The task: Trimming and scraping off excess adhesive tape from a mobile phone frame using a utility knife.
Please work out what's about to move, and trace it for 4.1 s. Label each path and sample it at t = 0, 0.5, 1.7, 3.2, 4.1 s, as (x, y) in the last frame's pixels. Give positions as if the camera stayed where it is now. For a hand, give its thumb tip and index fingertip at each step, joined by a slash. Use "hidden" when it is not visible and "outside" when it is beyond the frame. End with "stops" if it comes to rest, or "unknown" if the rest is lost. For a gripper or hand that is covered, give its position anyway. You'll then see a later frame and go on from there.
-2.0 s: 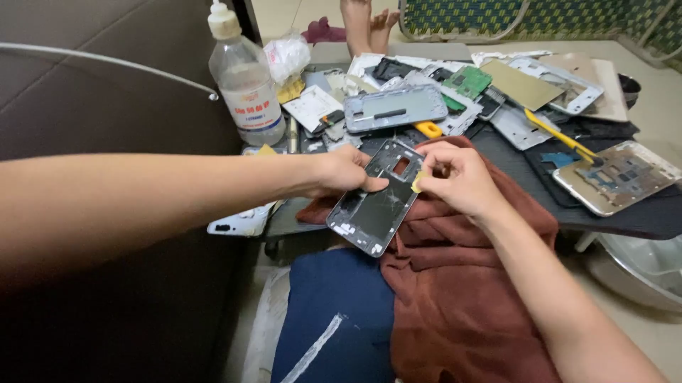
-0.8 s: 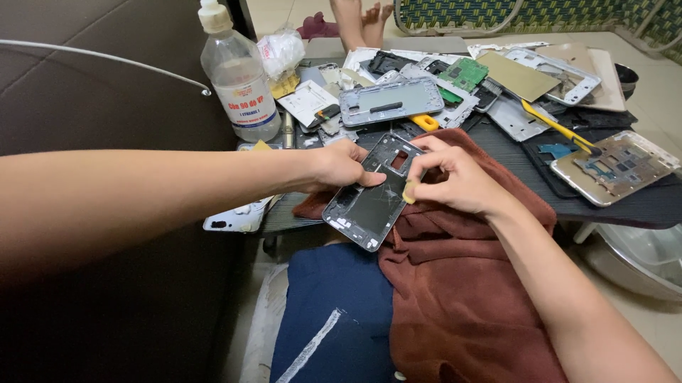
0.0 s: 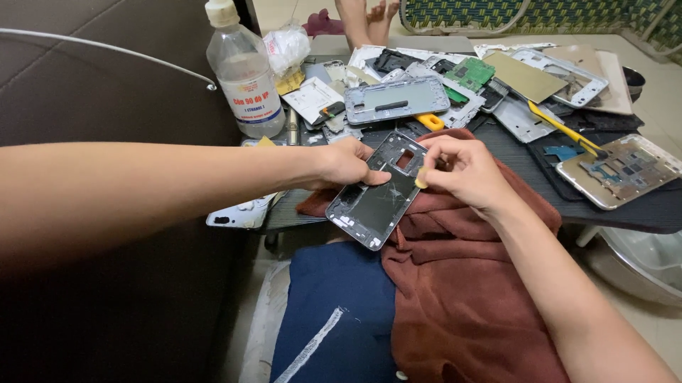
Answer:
black phone frame: (378, 191) (378, 191) (399, 222) (389, 194) (386, 195)
small yellow scrap: (421, 179) (413, 190) (432, 167) (501, 142) (501, 142)
blue-gray phone housing: (395, 101) (395, 101) (395, 101) (392, 99) (511, 69)
left hand: (391, 177)/(383, 178) (390, 175)/(383, 176) (417, 213)/(407, 207) (391, 187)/(386, 185) (389, 188)/(386, 185)
right hand: (423, 181)/(427, 174) (410, 193)/(416, 185) (423, 160)/(435, 149) (409, 110)/(407, 111) (497, 86)/(493, 72)

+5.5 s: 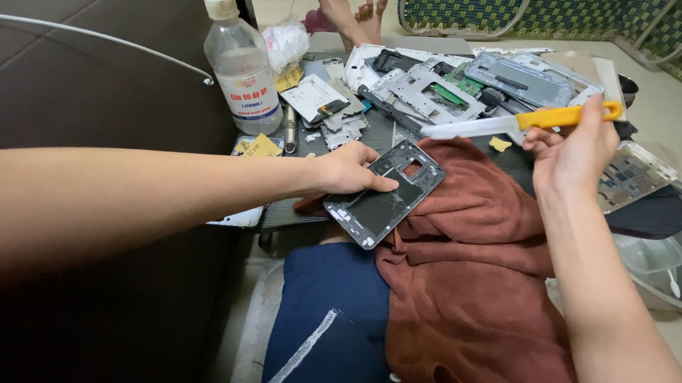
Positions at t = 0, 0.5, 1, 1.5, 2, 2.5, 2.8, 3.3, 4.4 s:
yellow-handled knife: (524, 121) (512, 141) (502, 143) stops
right hand: (603, 97)/(582, 103) (464, 127)/(465, 135) (449, 141)/(457, 151) (449, 147)/(454, 150) (448, 147)/(454, 150) (449, 146)/(453, 149) (448, 144)/(454, 148) stops

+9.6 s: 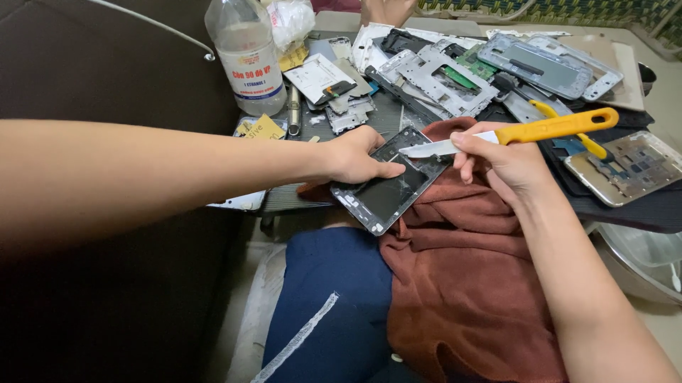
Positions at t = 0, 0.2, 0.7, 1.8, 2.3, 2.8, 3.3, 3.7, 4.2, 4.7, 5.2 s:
black phone frame: (390, 180) (391, 181) (390, 181) (390, 181) (389, 182) (389, 180) (388, 180) (350, 187) (341, 165) (371, 172) (372, 180)
left hand: (398, 170)/(387, 168) (399, 169)/(388, 168) (399, 168)/(388, 168) (398, 169)/(387, 167) (401, 172)/(388, 168) (397, 169)/(386, 167) (399, 171)/(387, 168) (348, 178)/(346, 172) (336, 158)/(336, 138) (357, 160)/(365, 157) (371, 174)/(366, 175)
right hand: (456, 138)/(459, 142) (456, 139)/(461, 142) (455, 138)/(458, 141) (454, 140)/(457, 144) (457, 134)/(462, 140) (452, 139)/(461, 146) (451, 140)/(458, 148) (449, 128)/(463, 136) (462, 130)/(470, 134) (479, 127)/(475, 130) (471, 129)/(452, 130)

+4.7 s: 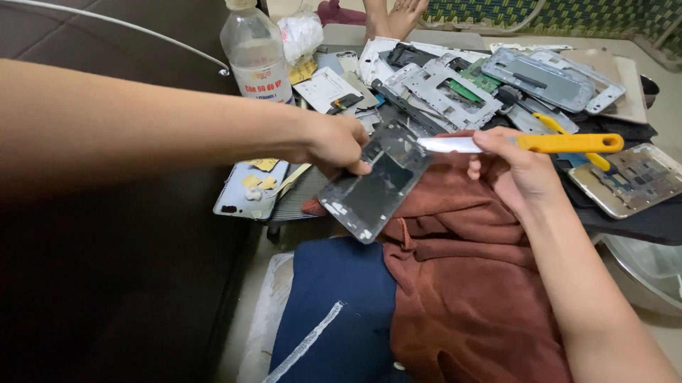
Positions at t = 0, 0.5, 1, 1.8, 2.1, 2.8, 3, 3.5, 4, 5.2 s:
yellow-handled knife: (522, 144) (521, 144) (486, 168) (456, 181) (454, 182) (456, 177) (448, 182) (443, 184) (441, 182) (489, 158)
left hand: (363, 169)/(371, 166) (377, 183)/(372, 184) (375, 188)/(361, 182) (373, 185)/(364, 179) stops
right hand: (483, 137)/(480, 140) (475, 139)/(457, 140) (435, 152)/(435, 169) (423, 170)/(425, 179) (424, 172)/(421, 179) (424, 159)/(422, 172) (414, 169)/(416, 176) (410, 169)/(409, 175) (408, 167)/(407, 172) (430, 151)/(435, 168)

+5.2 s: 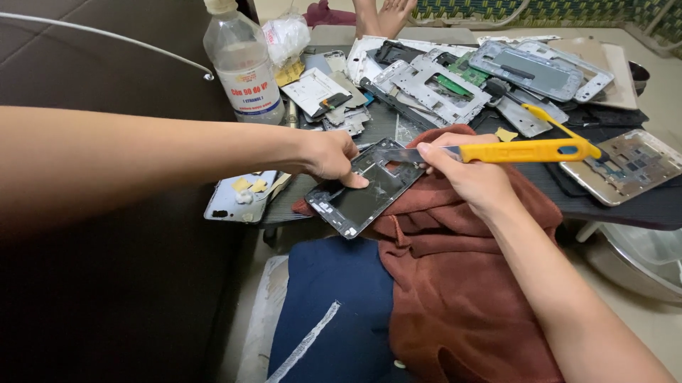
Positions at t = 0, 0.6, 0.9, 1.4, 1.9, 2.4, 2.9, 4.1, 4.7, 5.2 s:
black phone frame: (364, 187) (366, 188) (365, 188) (364, 189) (364, 190) (328, 185) (336, 180) (374, 193) stops
yellow-handled knife: (475, 153) (478, 148) (475, 149) (474, 150) (480, 146) (500, 141) (512, 142) (497, 139) stops
left hand: (366, 186)/(357, 178) (367, 186)/(356, 178) (366, 188)/(356, 177) (366, 189)/(356, 179) (365, 187)/(355, 178) (333, 177)/(325, 166) (336, 175)/(333, 162) (377, 190)/(362, 187) (372, 193)/(361, 187) (370, 193)/(357, 188)
right hand: (418, 149)/(423, 166) (420, 143)/(425, 158) (419, 147)/(424, 161) (419, 147)/(422, 160) (423, 143)/(426, 155) (446, 133)/(452, 139) (461, 126)/(466, 137) (445, 139)/(450, 152) stops

